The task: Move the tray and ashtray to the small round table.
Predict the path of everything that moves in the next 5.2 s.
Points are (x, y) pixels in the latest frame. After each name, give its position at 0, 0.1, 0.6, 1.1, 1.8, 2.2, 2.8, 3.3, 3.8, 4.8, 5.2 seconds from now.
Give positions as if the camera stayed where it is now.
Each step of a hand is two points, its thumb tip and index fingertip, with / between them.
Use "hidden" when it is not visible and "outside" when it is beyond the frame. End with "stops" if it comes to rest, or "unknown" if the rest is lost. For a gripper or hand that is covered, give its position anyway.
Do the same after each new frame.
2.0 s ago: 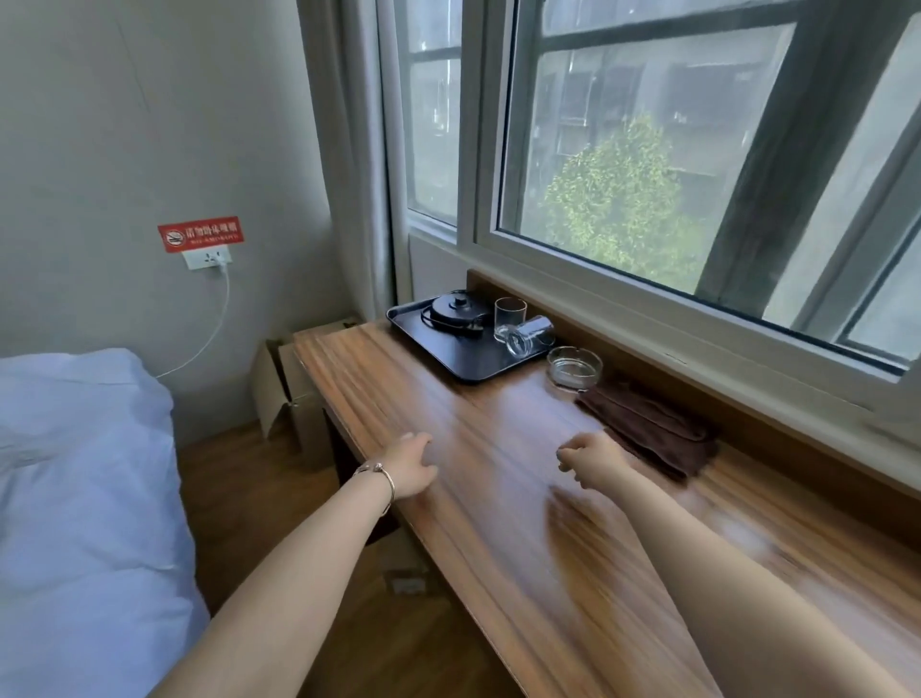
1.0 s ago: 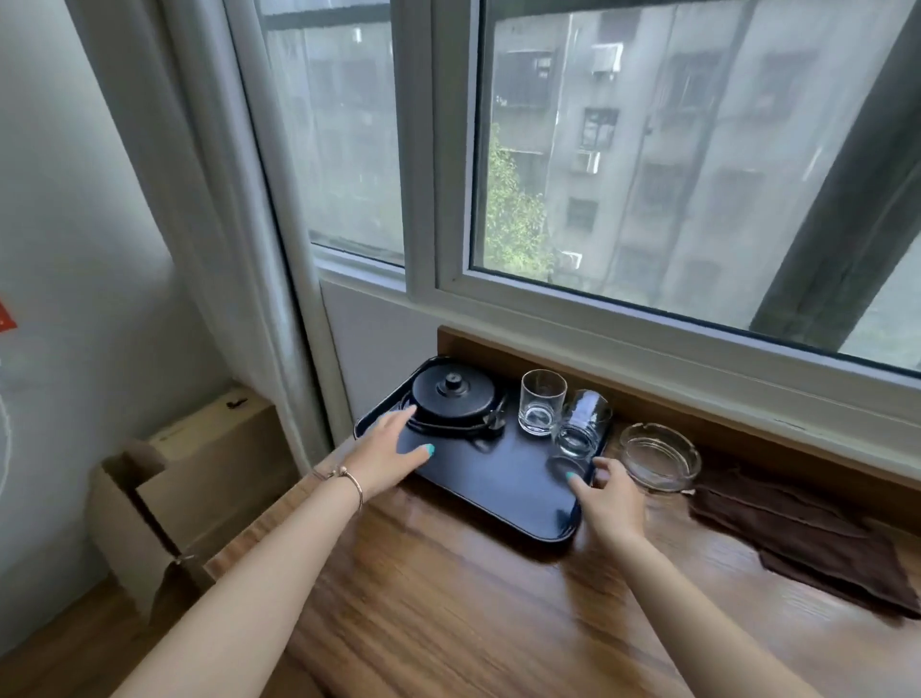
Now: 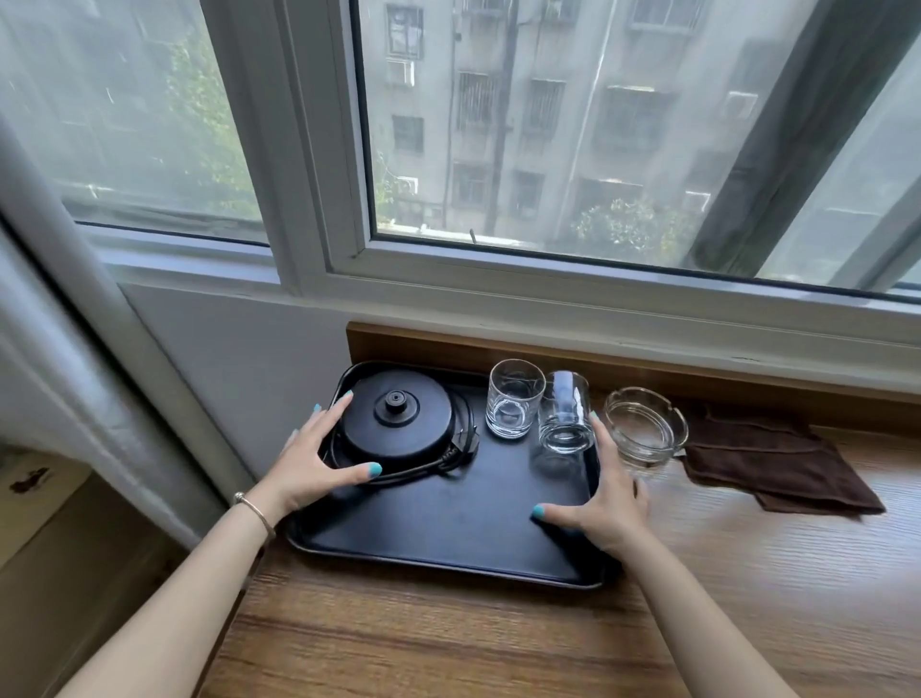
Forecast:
black rectangular tray: (453, 482) (451, 483) (471, 492) (572, 516) outside outside outside outside outside outside outside
black kettle base with cord: (399, 419) (398, 418) (407, 432) (495, 435) (820, 522) outside outside outside outside outside outside
clear drinking glass: (514, 399) (512, 399) (528, 408) (636, 422) outside outside outside outside outside outside outside
clear drinking glass: (566, 412) (563, 412) (581, 420) (697, 441) outside outside outside outside outside outside outside
left hand: (373, 469)/(351, 392) (374, 473)/(353, 394) (384, 491)/(363, 409) (479, 510)/(455, 408) (785, 613)/(763, 479) outside outside outside outside outside outside
right hand: (528, 505)/(593, 409) (528, 507)/(587, 410) (555, 526)/(606, 427) (670, 567)/(730, 454) outside outside outside outside outside outside outside

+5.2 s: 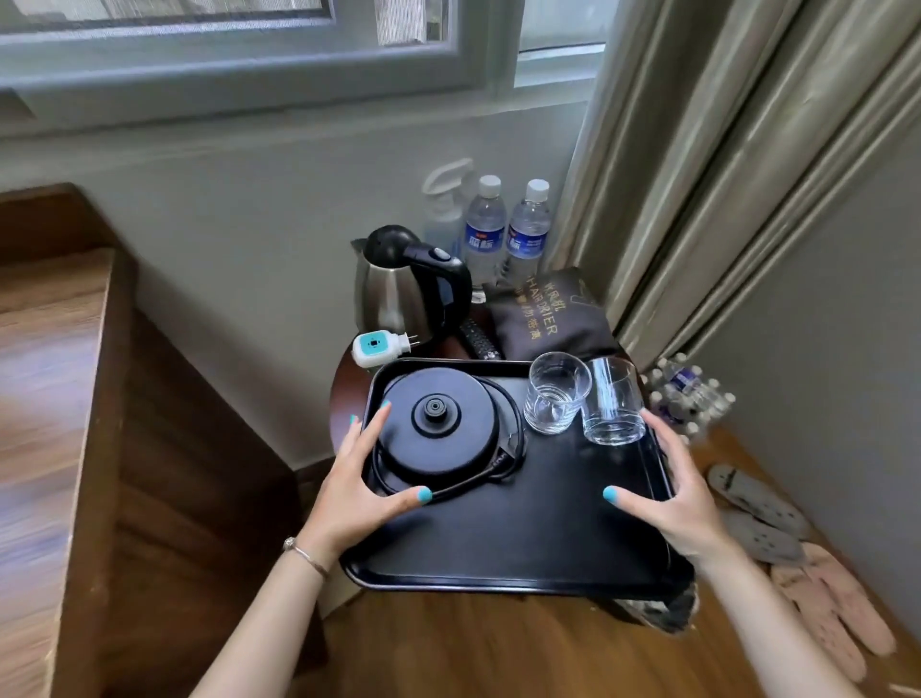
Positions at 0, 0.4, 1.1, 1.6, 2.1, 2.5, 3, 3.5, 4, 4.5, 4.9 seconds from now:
black rectangular tray: (518, 478) (508, 470) (497, 456) (495, 453) (502, 458) (499, 457) (491, 458) stops
clear drinking glass: (555, 393) (542, 400) (535, 391) stops
clear drinking glass: (612, 402) (590, 408) (579, 398) stops
left hand: (431, 495)/(390, 402) (437, 489)/(400, 412) (433, 471)/(398, 400) (434, 476)/(392, 397) (435, 481)/(402, 405) (434, 479)/(401, 405) (406, 497)/(395, 421) (340, 510)/(335, 477) outside outside unknown
right hand: (605, 496)/(636, 413) (585, 494)/(607, 421) (570, 483)/(598, 410) (562, 490)/(600, 408) (563, 490)/(603, 409) (564, 490)/(611, 408) (563, 494)/(628, 439) (482, 491)/(503, 437) outside outside outside

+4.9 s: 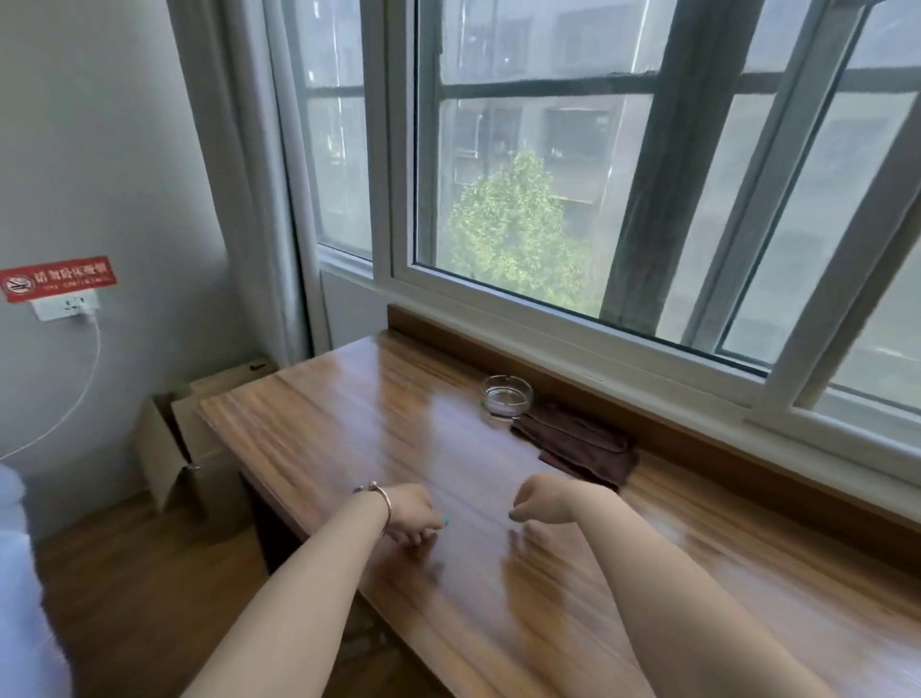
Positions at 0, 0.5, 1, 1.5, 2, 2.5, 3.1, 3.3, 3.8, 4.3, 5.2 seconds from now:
round glass ashtray: (505, 396) (505, 396) (505, 396) (499, 398) (545, 415) (685, 530) outside outside hidden hidden hidden
left hand: (441, 519)/(432, 533) (441, 437)/(437, 406) (455, 419)/(457, 375) (470, 370)/(472, 367) (532, 384)/(536, 400) (674, 486)/(695, 502) outside outside unknown
right hand: (511, 512)/(520, 509) (496, 414)/(533, 382) (471, 399)/(530, 370) (465, 396)/(519, 374) (502, 409)/(567, 391) (625, 507)/(730, 517) outside unknown

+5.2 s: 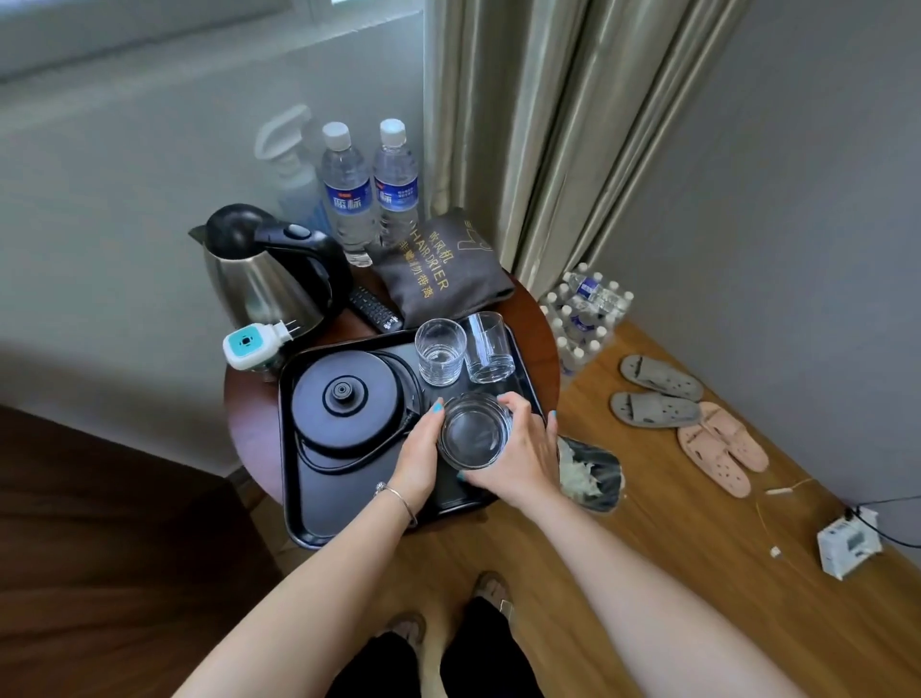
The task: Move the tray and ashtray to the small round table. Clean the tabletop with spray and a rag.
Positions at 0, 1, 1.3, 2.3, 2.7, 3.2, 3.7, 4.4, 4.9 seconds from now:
white and blue spray bottle: (299, 194) (299, 194) (299, 194) (310, 182) (286, 161) outside hidden hidden hidden
left hand: (447, 408)/(455, 406) (352, 351)/(364, 340) (291, 297)/(307, 265) (206, 216)/(197, 179) (182, 205)/(172, 171) (30, 180)/outside unknown
right hand: (455, 475)/(499, 400) (369, 390)/(405, 293) (359, 280)/(359, 249) (285, 181)/(270, 138) (278, 138)/(242, 89) outside unknown

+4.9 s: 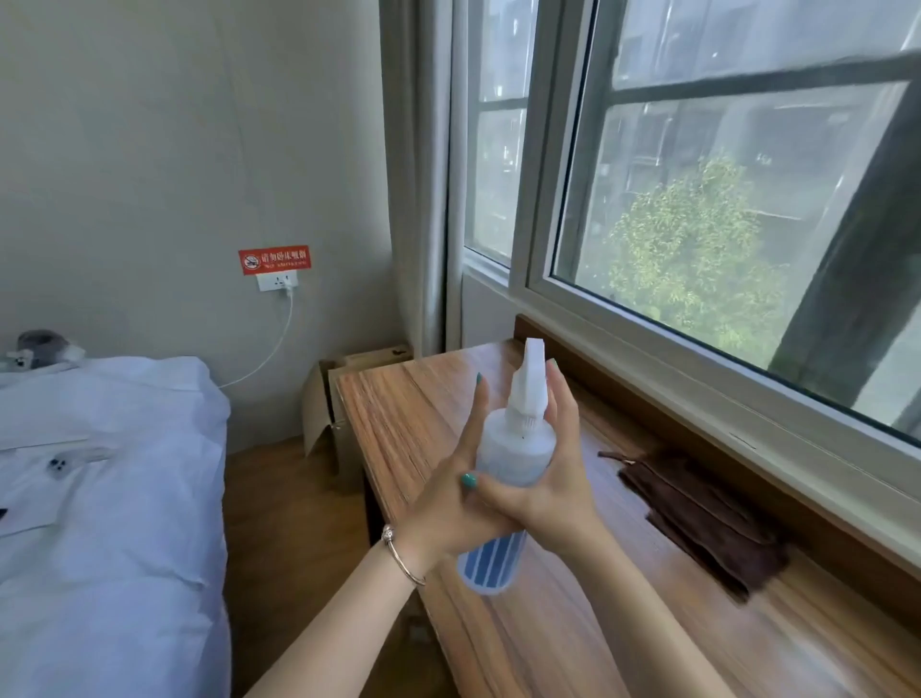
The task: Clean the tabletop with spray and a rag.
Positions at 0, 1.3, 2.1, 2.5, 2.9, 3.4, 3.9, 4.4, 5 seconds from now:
white and blue spray bottle: (509, 475) (421, 322) (413, 328) (372, 333) (353, 335) (332, 356) (299, 376) (282, 393) (340, 407)
left hand: (542, 509)/(499, 402) (418, 360)/(430, 305) (448, 332)/(475, 309) (434, 325)/(460, 310) (421, 316)/(444, 306) (419, 321)/(441, 312) (389, 351)/(417, 335) (364, 377)/(381, 380) (412, 379)/(431, 381)
right hand: (465, 474)/(538, 363) (395, 290)/(440, 268) (423, 318)/(458, 275) (392, 322)/(428, 292) (370, 318)/(415, 299) (354, 351)/(386, 322) (325, 371)/(355, 344) (311, 393)/(338, 361) (366, 397)/(412, 370)

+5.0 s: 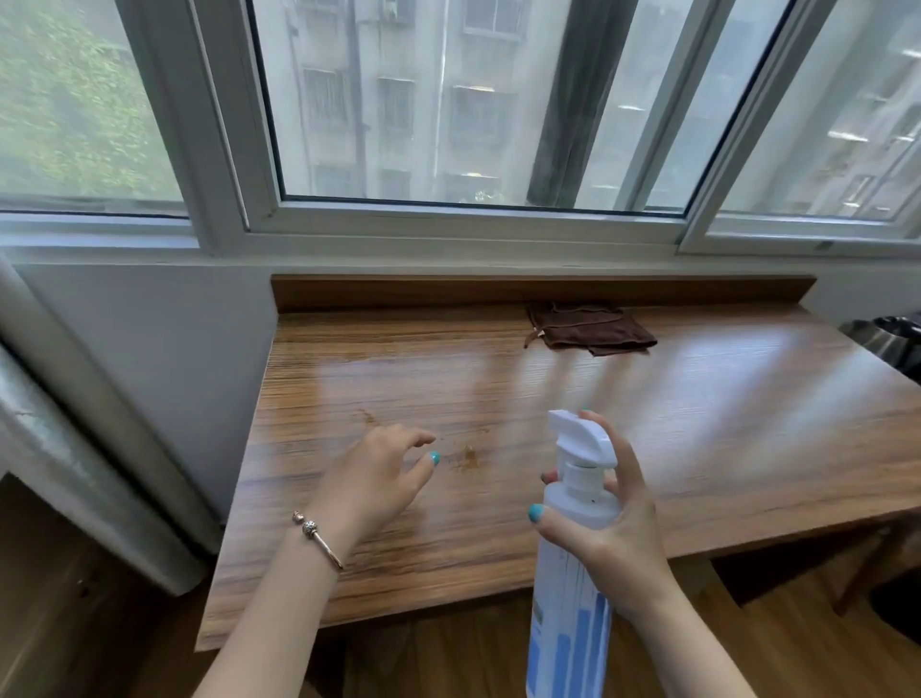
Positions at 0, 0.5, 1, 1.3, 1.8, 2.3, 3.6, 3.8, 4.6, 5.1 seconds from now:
white and blue spray bottle: (576, 568) (711, 488) (751, 487) (755, 491) (813, 504) (918, 521) outside outside outside outside
left hand: (436, 449)/(437, 428) (545, 414)/(542, 399) (592, 354)/(587, 345) (612, 352)/(609, 342) (649, 383)/(643, 381) (735, 425)/(724, 439) (711, 415)/(710, 438) (746, 407)/(743, 429) (852, 394)/(845, 413) (873, 388)/(871, 410)
right hand: (533, 521)/(574, 416) (658, 468)/(698, 373) (694, 455)/(754, 368) (709, 453)/(765, 374) (753, 478)/(804, 395) (845, 502)/(890, 409) (865, 601)/(880, 508) (895, 570)/outside outside outside

